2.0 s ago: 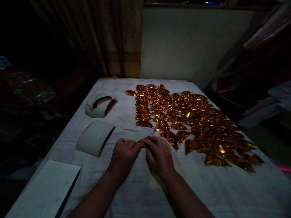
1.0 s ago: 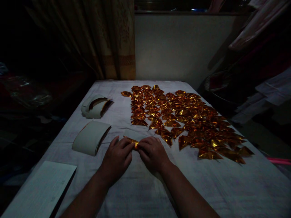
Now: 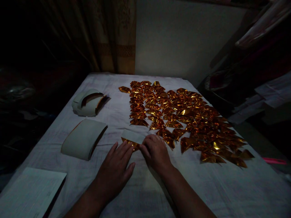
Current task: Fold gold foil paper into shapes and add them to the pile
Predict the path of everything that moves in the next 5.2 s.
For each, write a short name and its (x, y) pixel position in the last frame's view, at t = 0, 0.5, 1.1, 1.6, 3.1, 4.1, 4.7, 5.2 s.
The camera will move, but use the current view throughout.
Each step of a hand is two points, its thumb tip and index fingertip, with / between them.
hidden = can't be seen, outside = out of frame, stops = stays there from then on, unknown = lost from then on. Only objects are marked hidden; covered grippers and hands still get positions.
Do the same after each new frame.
gold foil paper with white backing: (135, 140) (134, 141) (134, 141) (134, 141) (132, 147) (132, 149) (134, 147) (134, 144)
left hand: (132, 161)/(136, 147) (131, 161)/(138, 148) (134, 161)/(139, 148) (131, 163)/(137, 151) (124, 151)/(127, 144) (127, 151)/(130, 148) (127, 149)/(127, 151) (126, 146)/(126, 144)
right hand: (140, 144)/(143, 147) (140, 144)/(143, 147) (139, 144)/(142, 146) (143, 142)/(142, 145) (137, 156)/(135, 146) (136, 154)/(136, 148) (142, 147)/(140, 148) (143, 142)/(143, 146)

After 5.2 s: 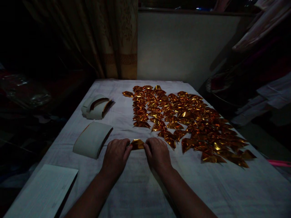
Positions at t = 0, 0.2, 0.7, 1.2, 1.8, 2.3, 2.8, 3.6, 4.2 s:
gold foil paper with white backing: (138, 145) (137, 144) (130, 145) (137, 145) (139, 144) (137, 145) (138, 145) (140, 148) (139, 148)
left hand: (130, 146)/(130, 145) (131, 146)/(130, 145) (129, 145)/(127, 143) (128, 146)/(128, 143) (135, 158)/(137, 143) (128, 155)/(131, 146) (128, 150)/(130, 152) (131, 144)/(129, 145) (130, 143)/(131, 141)
right hand: (145, 143)/(146, 147) (145, 143)/(146, 147) (133, 154)/(131, 142) (140, 156)/(141, 141) (140, 157)/(141, 141) (140, 157)/(142, 141) (142, 155)/(142, 142) (151, 145)/(148, 140) (142, 159)/(144, 143)

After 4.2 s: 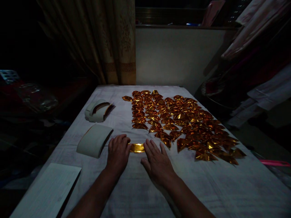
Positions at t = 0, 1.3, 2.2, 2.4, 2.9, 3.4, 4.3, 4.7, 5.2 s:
left hand: (129, 144)/(130, 142) (135, 149)/(136, 146) (133, 150)/(134, 144) (133, 152)/(135, 144) (133, 152)/(135, 147) (134, 154)/(136, 148) stops
right hand: (140, 159)/(142, 144) (148, 148)/(146, 144) (145, 159)/(137, 152) (142, 158)/(136, 154) (141, 158)/(140, 161) (143, 155)/(142, 156) (144, 152)/(144, 156) (141, 153)/(144, 155) (144, 152)/(144, 154)

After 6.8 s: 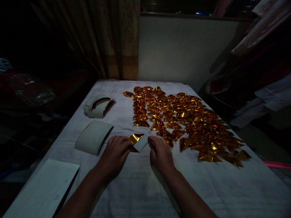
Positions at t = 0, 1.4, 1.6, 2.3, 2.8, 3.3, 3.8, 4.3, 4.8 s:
left hand: (128, 149)/(133, 147) (140, 159)/(143, 155) (139, 160)/(146, 154) (140, 160)/(146, 150) stops
right hand: (155, 148)/(148, 138) (147, 147)/(147, 149) (147, 146)/(147, 148) (150, 150)/(145, 149) (149, 148)/(146, 147) (151, 150)/(145, 147) (150, 151)/(144, 148) stops

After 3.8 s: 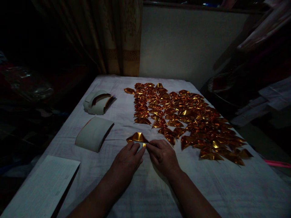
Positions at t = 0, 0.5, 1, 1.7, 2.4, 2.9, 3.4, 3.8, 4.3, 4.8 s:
left hand: (140, 156)/(146, 148) (140, 156)/(146, 147) (139, 156)/(147, 147) (140, 157)/(145, 149) (138, 159)/(144, 154) (133, 148)/(133, 151) (127, 148)/(132, 144) (128, 148)/(131, 145) (129, 145)/(133, 139) (128, 145)/(129, 146)
right hand: (151, 149)/(145, 145) (154, 151)/(146, 147) (153, 150)/(146, 147) (151, 150)/(145, 146) (150, 154)/(144, 149) (149, 150)/(144, 145) (143, 152)/(142, 145) (140, 148)/(143, 143) (141, 145)/(140, 142) (142, 146)/(142, 144)

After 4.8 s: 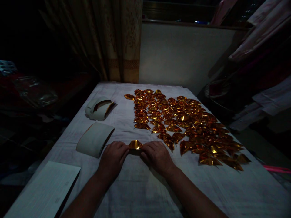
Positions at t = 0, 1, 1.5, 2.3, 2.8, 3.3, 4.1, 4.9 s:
left hand: (128, 150)/(129, 151) (128, 146)/(126, 148) (128, 146)/(128, 146) (138, 158)/(139, 143) (127, 150)/(130, 145) (125, 147)/(129, 146) (129, 142)/(128, 143) (131, 144)/(131, 147)
right hand: (142, 151)/(142, 149) (144, 142)/(144, 143) (131, 156)/(129, 142) (139, 154)/(140, 140) (138, 154)/(140, 140) (142, 151)/(142, 141) (146, 144)/(142, 144) (146, 143)/(143, 145)

